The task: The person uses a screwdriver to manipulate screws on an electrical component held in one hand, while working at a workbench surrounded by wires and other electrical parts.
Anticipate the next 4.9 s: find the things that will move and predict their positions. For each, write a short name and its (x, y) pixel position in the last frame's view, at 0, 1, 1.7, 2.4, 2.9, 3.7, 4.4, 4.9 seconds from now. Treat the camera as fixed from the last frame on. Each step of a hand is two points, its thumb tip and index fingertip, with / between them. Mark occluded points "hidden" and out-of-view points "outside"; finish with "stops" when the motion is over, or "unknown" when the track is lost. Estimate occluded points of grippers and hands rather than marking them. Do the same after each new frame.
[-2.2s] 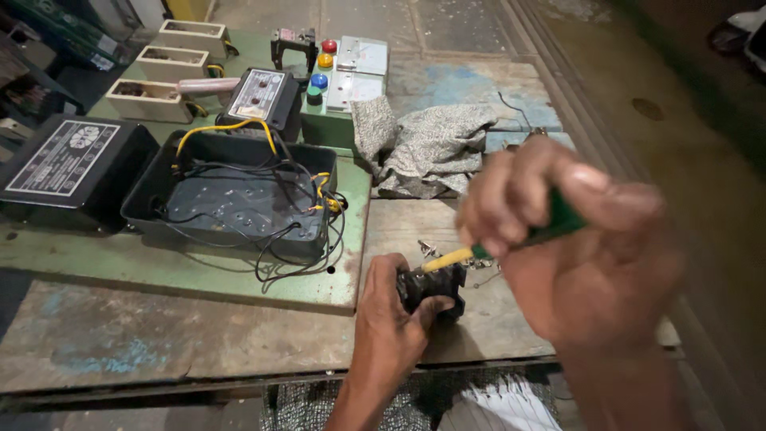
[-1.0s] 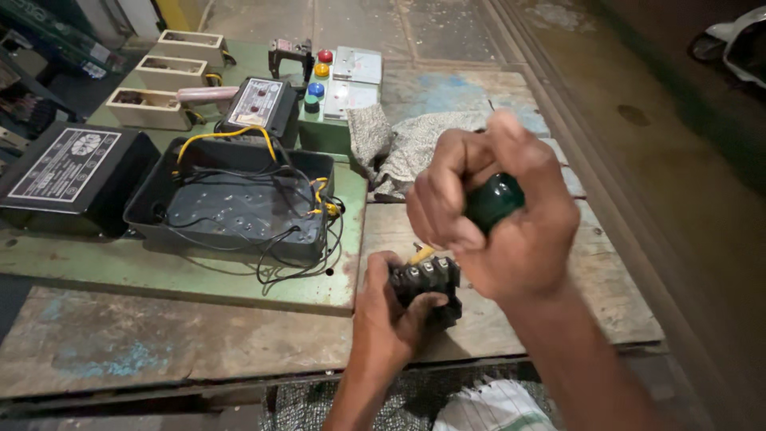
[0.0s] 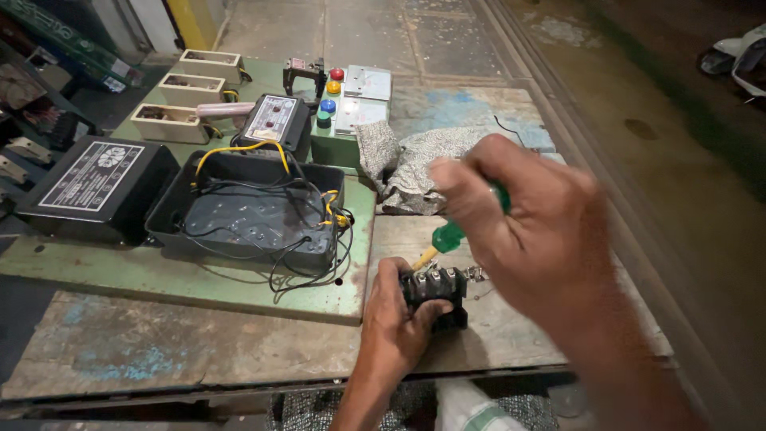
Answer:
green-handled screwdriver with yellow shaft: (452, 235) (482, 256) (478, 254) (560, 209) (437, 262) (435, 252) (467, 236) (558, 164)
left hand: (449, 303)/(405, 268) (449, 303)/(406, 272) (446, 303)/(406, 271) (420, 284)/(411, 270) (412, 290)/(411, 270) (420, 290)/(411, 257) (420, 293)/(419, 263) (438, 304)/(427, 260)
right hand: (442, 168)/(470, 200) (492, 272)/(515, 223) (483, 293)/(493, 227) (585, 213)/(605, 193) (423, 280)/(419, 256) (429, 269)/(442, 265) (464, 248)/(474, 240) (518, 174)/(541, 189)

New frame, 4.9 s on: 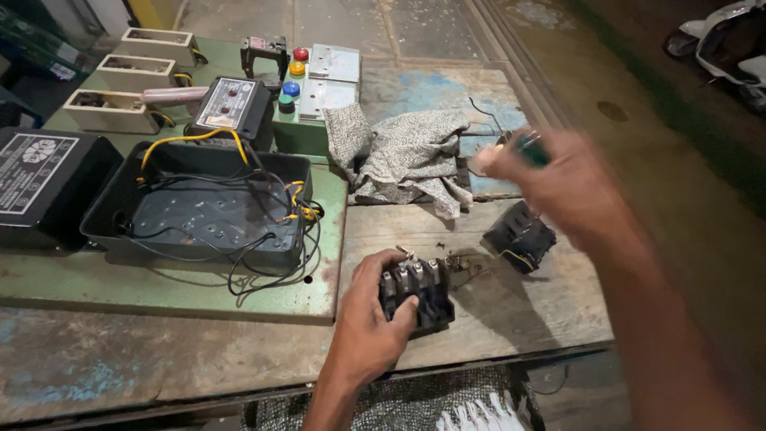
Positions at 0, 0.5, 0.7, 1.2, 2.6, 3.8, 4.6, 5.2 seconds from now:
green-handled screwdriver with yellow shaft: (531, 151) (568, 195) (554, 206) (542, 208) (458, 223) (434, 269) (424, 275) (425, 272)
left hand: (411, 301)/(398, 256) (413, 312)/(409, 267) (415, 310)/(408, 270) (416, 309)/(408, 273) (411, 304)/(405, 267) (414, 307)/(399, 256) stops
right hand: (490, 162)/(514, 177) (696, 139)/(608, 202) (675, 149)/(596, 214) (656, 155)/(583, 217) (483, 222)/(498, 193) (413, 288)/(415, 262) (422, 291)/(412, 268) (419, 292)/(407, 267)

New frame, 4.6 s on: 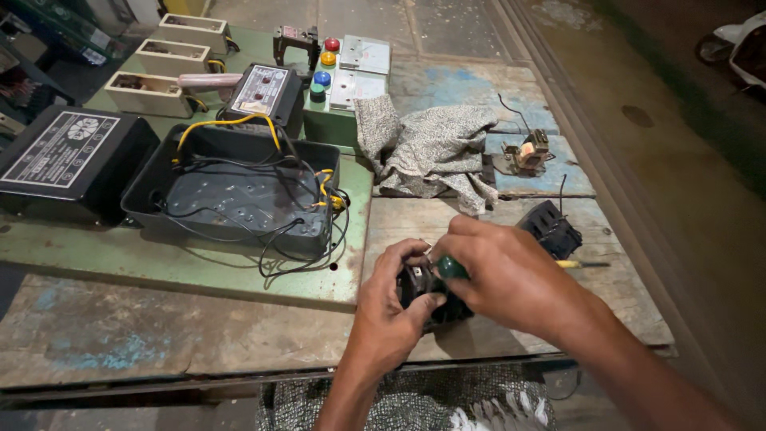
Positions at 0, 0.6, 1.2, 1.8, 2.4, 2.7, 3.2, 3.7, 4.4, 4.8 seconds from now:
green-handled screwdriver with yellow shaft: (452, 267) (453, 264) (467, 256) (464, 261) (466, 256) (464, 260) (459, 255) (488, 212) (622, 207) (606, 223)
black contactor block with metal terminals: (433, 297) (435, 296) (439, 294) (439, 296) (440, 296) (440, 297) (441, 296) (443, 295) stops
small metal terminal clip with screw: hidden hidden (439, 259) (437, 264) (434, 259) (436, 263) (435, 262) (467, 240) stops
left hand: (434, 300)/(425, 247) (436, 301)/(428, 248) (440, 301)/(428, 248) (440, 299)/(427, 245) (441, 301)/(429, 247) (441, 301)/(430, 247) (443, 301)/(429, 244) (443, 304)/(425, 242) (440, 301)/(435, 258) (440, 302)/(441, 263)
right hand: (450, 282)/(440, 260) (446, 283)/(435, 258) (438, 277)/(445, 254) (443, 280)/(434, 255) (436, 276)/(448, 253) (445, 278)/(437, 256) (441, 277)/(440, 253) (474, 235)/(471, 230) (649, 127)/(640, 160) outside/(691, 205)

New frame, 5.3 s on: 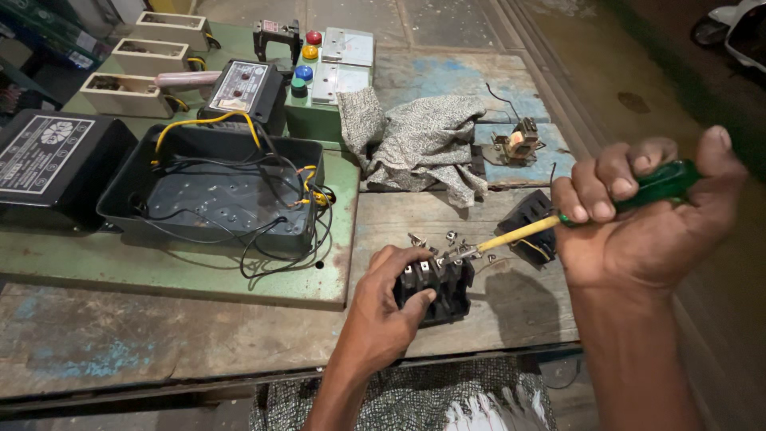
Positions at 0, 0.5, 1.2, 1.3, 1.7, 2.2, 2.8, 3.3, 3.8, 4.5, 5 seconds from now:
green-handled screwdriver with yellow shaft: (572, 215) (527, 215) (500, 207) (502, 201) (515, 223) (523, 223) (525, 221) (521, 227) (553, 198) (464, 257) (462, 252)
right hand: (720, 144)/(645, 194) (596, 124)/(568, 175) (521, 131)/(510, 153) (502, 175)/(561, 155) (547, 228)/(563, 194) (520, 247)/(532, 186) (538, 253)/(543, 189) (523, 254)/(534, 200) (584, 189)/(627, 109) (443, 271)/(440, 253) (435, 273)/(444, 256)

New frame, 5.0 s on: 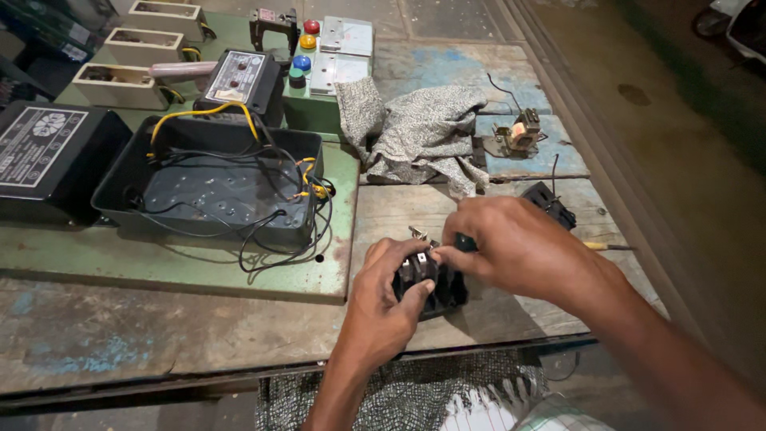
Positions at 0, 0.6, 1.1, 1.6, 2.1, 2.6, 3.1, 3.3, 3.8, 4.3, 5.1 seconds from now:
green-handled screwdriver with yellow shaft: (466, 242) (461, 245) (462, 243) (462, 242) (465, 243) (466, 245) (501, 198) (491, 211) (591, 191) (603, 188) (589, 191)
left hand: (426, 287)/(425, 247) (425, 288)/(425, 248) (425, 288)/(424, 248) (425, 288)/(425, 249) (428, 289)/(427, 248) (428, 287)/(427, 249) (428, 287)/(425, 248) (429, 287)/(426, 246) (445, 282)/(432, 250) stops
right hand: (438, 263)/(448, 247) (438, 264)/(436, 245) (439, 262)/(441, 244) (434, 262)/(448, 250) (441, 262)/(434, 241) (444, 259)/(440, 241) (471, 218)/(481, 212) (474, 225)/(479, 214) (547, 146)/(546, 144) (749, 105)/(696, 154) (725, 101)/(682, 162)

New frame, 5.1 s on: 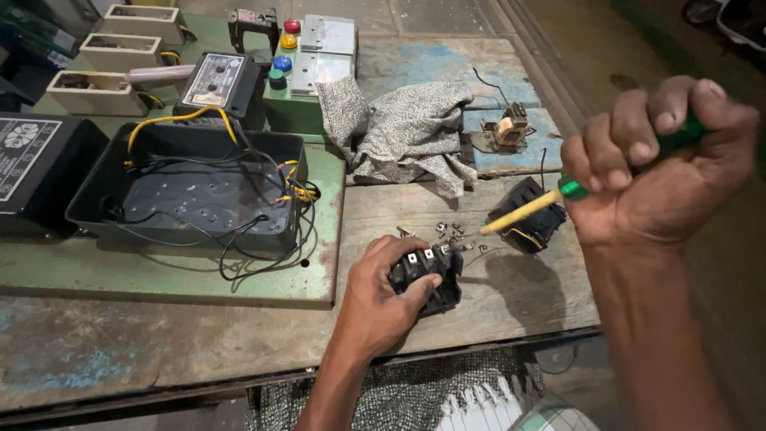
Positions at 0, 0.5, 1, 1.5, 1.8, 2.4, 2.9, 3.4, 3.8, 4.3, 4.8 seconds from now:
green-handled screwdriver with yellow shaft: (574, 188) (576, 184) (568, 186) (544, 199) (552, 236) (550, 233) (546, 235) (550, 229) (610, 180) (473, 246) (463, 249)
right hand: (708, 92)/(667, 156) (718, 88)/(675, 157) (706, 91)/(663, 151) (576, 151)/(615, 165) (578, 248)/(593, 185) (594, 256)/(600, 210) (571, 269)/(575, 186) (567, 272)/(572, 198) (649, 165)/(672, 118) (450, 270)/(452, 244) (447, 267)/(441, 240)

